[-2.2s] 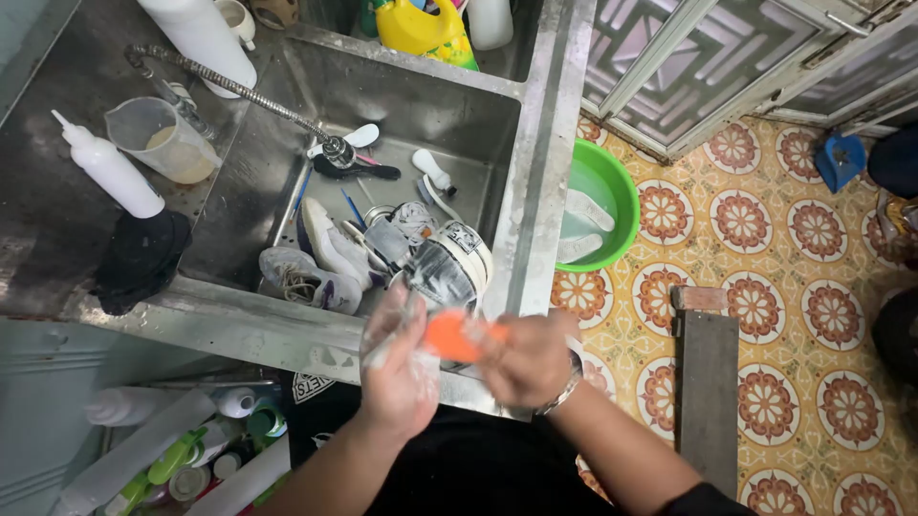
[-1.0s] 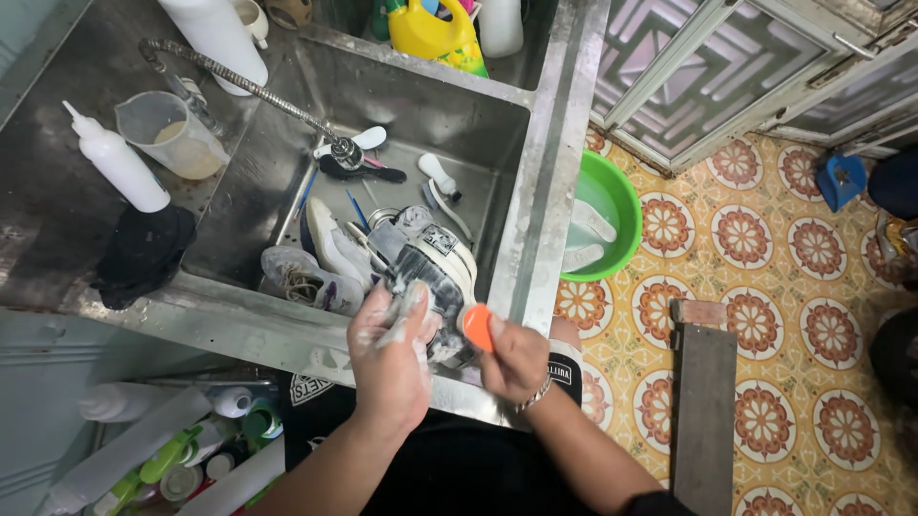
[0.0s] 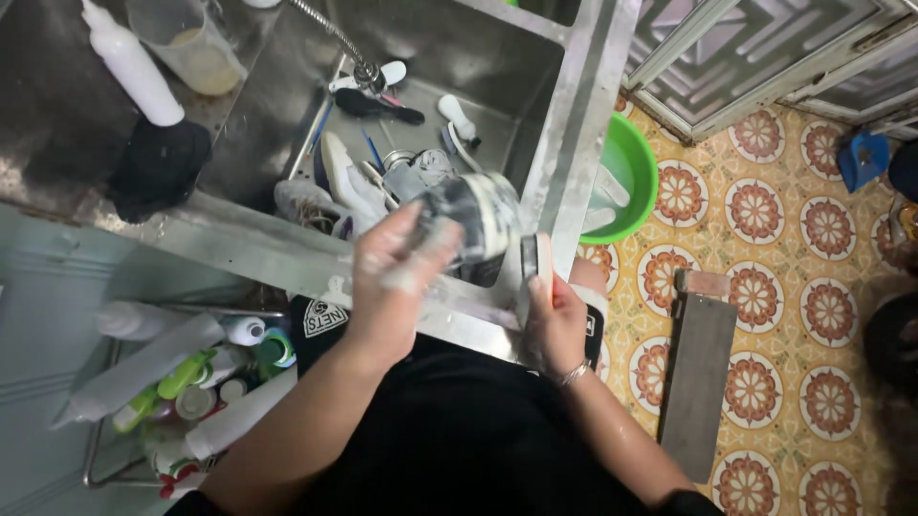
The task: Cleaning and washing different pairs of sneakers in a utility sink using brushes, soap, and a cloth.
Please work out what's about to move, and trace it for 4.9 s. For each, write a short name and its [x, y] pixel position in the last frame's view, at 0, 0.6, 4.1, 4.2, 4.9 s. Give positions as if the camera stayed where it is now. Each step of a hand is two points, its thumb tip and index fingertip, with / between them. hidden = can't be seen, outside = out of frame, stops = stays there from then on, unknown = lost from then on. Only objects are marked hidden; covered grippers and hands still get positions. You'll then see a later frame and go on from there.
black canvas sneaker with white sole: [466, 222] [439, 210] outside outside [459, 75]
orange and white scrub brush: [536, 267] [492, 189] outside outside [502, 53]
left hand: [451, 230]/[464, 211] [408, 298]/[422, 272] unknown
right hand: [534, 281]/[527, 267] [464, 219]/[449, 210] outside outside [463, 83]/[464, 74]

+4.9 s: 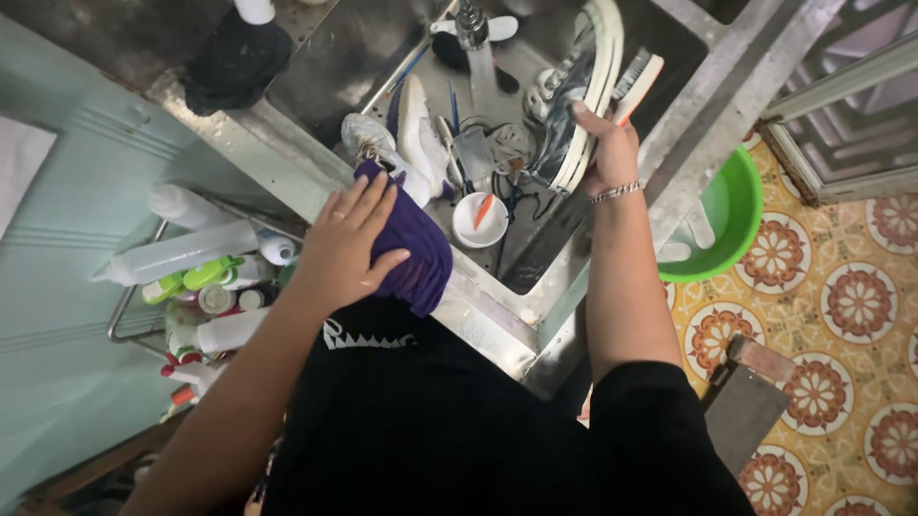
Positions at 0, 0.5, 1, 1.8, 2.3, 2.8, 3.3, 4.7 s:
black canvas sneaker with white sole: [577, 97] [824, 141] [902, 189] [667, 194] [497, 124] [493, 105] [487, 142] [539, 83]
orange and white scrub brush: [634, 89] outside outside [747, 219] [546, 111] [539, 92] [535, 128] [581, 99]
purple cloth: [407, 244] [547, 307] [631, 256] [677, 141] stops
flexible metal faucet hose: [470, 17] [470, 17] [470, 17] [470, 17] outside outside outside outside
left hand: [403, 249]/[393, 197] [536, 343]/[546, 277] [672, 226]/[658, 162] [539, 46]/[533, 29] [472, 60]/[457, 19] [482, 59]/[483, 36] [490, 52]/[488, 31] [493, 60]/[491, 49]
right hand: [577, 108]/[581, 98] [831, 164]/[838, 130] [902, 233]/[901, 196] [660, 239]/[670, 212] [498, 131]/[504, 129] [490, 121]/[495, 108] [486, 159]/[490, 147] [520, 108]/[527, 101]

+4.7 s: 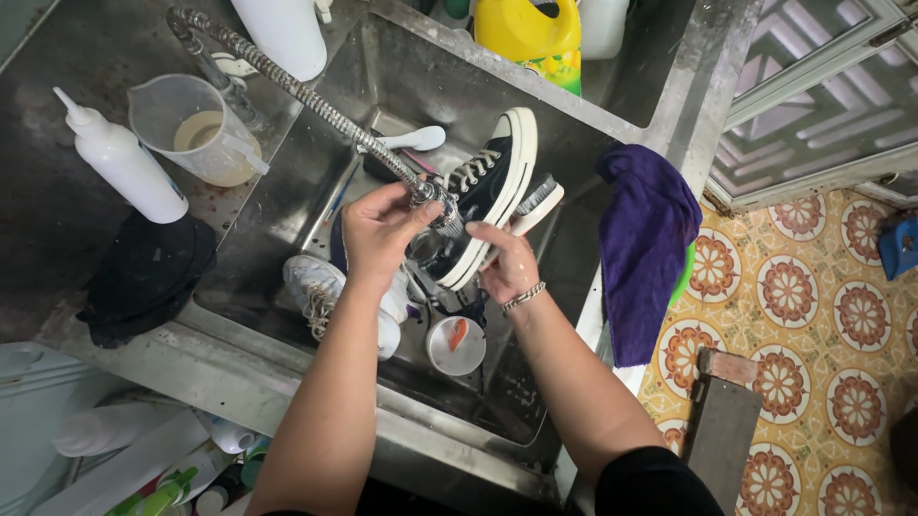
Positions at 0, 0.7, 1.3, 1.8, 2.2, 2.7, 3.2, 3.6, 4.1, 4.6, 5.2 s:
black canvas sneaker with white sole: [485, 198] [511, 195] [489, 211] [478, 215] [476, 218] [477, 217] [475, 217] [472, 219] [490, 196] [506, 177] [523, 169]
orange and white scrub brush: [534, 209] [559, 210] [544, 214] [534, 216] [532, 217] [532, 215] [531, 214] [527, 215] [550, 205] [569, 201] [579, 221]
flexible metal faucet hose: [316, 103] [326, 117] [323, 117] [326, 119] [326, 119] [329, 121] [330, 119] [329, 117] [326, 117] stops
left hand: [435, 205]/[429, 188] [433, 210]/[424, 187] [431, 209]/[425, 187] [427, 206]/[424, 183] [427, 207]/[425, 185] [429, 206]/[424, 181] [424, 204]/[422, 183] [424, 205]/[422, 185] [419, 200]/[420, 179] [409, 211]/[414, 193] [408, 207]/[418, 193]
right hand: [471, 229]/[475, 216] [503, 209]/[502, 196] [495, 212]/[482, 203] [486, 216]/[470, 209] [485, 218]/[471, 209] [487, 216]/[470, 208] [488, 214]/[468, 209] [485, 216]/[466, 218] [496, 216]/[477, 207] [501, 219]/[500, 199] [499, 235]/[515, 214]

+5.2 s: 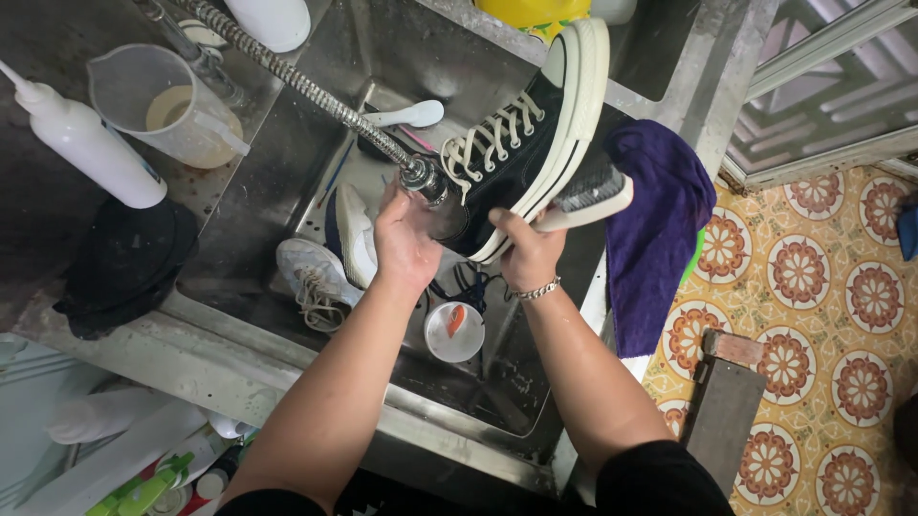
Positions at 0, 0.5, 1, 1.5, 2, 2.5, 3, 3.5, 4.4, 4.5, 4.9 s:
black canvas sneaker with white sole: [525, 143] [509, 160] [451, 244] [449, 245] [454, 221] [451, 224] [407, 207] [435, 213] [426, 199] [425, 199] [425, 179]
orange and white scrub brush: [585, 201] [543, 265] [503, 189] [499, 204] [512, 194] [509, 201] [481, 279] [468, 314] stops
flexible metal faucet hose: [304, 86] [304, 86] [331, 74] [331, 76] [329, 78] [307, 84] stops
left hand: [403, 185]/[413, 170] [403, 181]/[415, 165] [409, 165]/[428, 151] [418, 167]/[432, 146] [418, 181]/[426, 145] [433, 179]/[436, 160] [403, 170]/[389, 160] [438, 185]/[421, 161] [390, 159]/[400, 141] [387, 167]/[397, 148] [392, 228]/[386, 186]
right hand: [500, 215]/[516, 193] [488, 229]/[522, 209] [459, 240]/[459, 225] [457, 258]/[450, 233] [472, 243]/[463, 234] [475, 244]/[455, 233] [491, 312]/[497, 294] [454, 277]/[483, 226] [433, 249]/[453, 204] [434, 251]/[454, 202] [430, 241]/[453, 193]

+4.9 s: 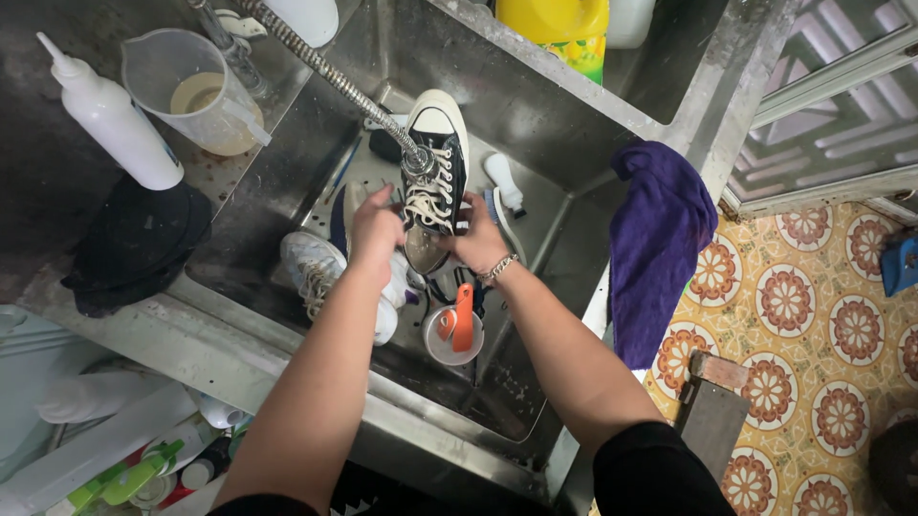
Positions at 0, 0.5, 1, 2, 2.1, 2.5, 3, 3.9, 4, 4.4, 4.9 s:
black canvas sneaker with white sole: [433, 181] [439, 160] [440, 165] [446, 176] [441, 175] [446, 170] [441, 164] [428, 182] [431, 179] [440, 185] [437, 178]
left hand: [396, 226]/[393, 184] [405, 207]/[409, 189] [405, 196]/[412, 182] [430, 208]/[420, 195] [424, 198]/[411, 195] [419, 200]/[398, 202] [408, 193]/[414, 189] [420, 204]/[426, 206] [419, 204]/[423, 201] [423, 212]/[424, 207] [417, 206]/[419, 203]
right hand: [433, 242]/[459, 196] [436, 234]/[461, 185] [444, 233]/[460, 185] [441, 232]/[449, 197] [442, 234]/[456, 195] [442, 235]/[468, 183] [430, 230]/[451, 186] [420, 240]/[425, 214] [426, 239]/[427, 209] [445, 184]/[427, 202] [455, 191]/[440, 198]

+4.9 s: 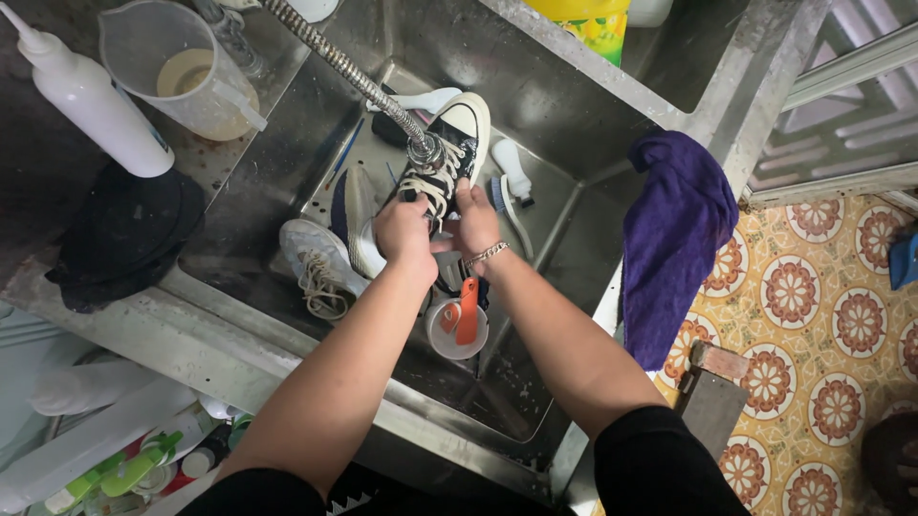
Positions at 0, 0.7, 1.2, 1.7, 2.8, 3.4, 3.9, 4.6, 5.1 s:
black canvas sneaker with white sole: [445, 165] [440, 161] [452, 159] [452, 161] [456, 147] [460, 152] [447, 159] [448, 146] [436, 175]
left hand: [423, 194]/[426, 191] [400, 180]/[403, 174] [450, 180]/[439, 164] [438, 170]/[434, 157] [441, 170]/[441, 153] [443, 166]/[444, 170] [429, 163]/[433, 168] [453, 175]/[455, 160] [458, 235]/[442, 224]
right hand: [463, 180]/[447, 186] [443, 189]/[439, 193] [454, 179]/[461, 174] [454, 175]/[466, 158] [448, 182]/[476, 143] [450, 179]/[479, 149] [438, 181]/[469, 152] [460, 168]/[473, 142] [441, 172]/[429, 190]

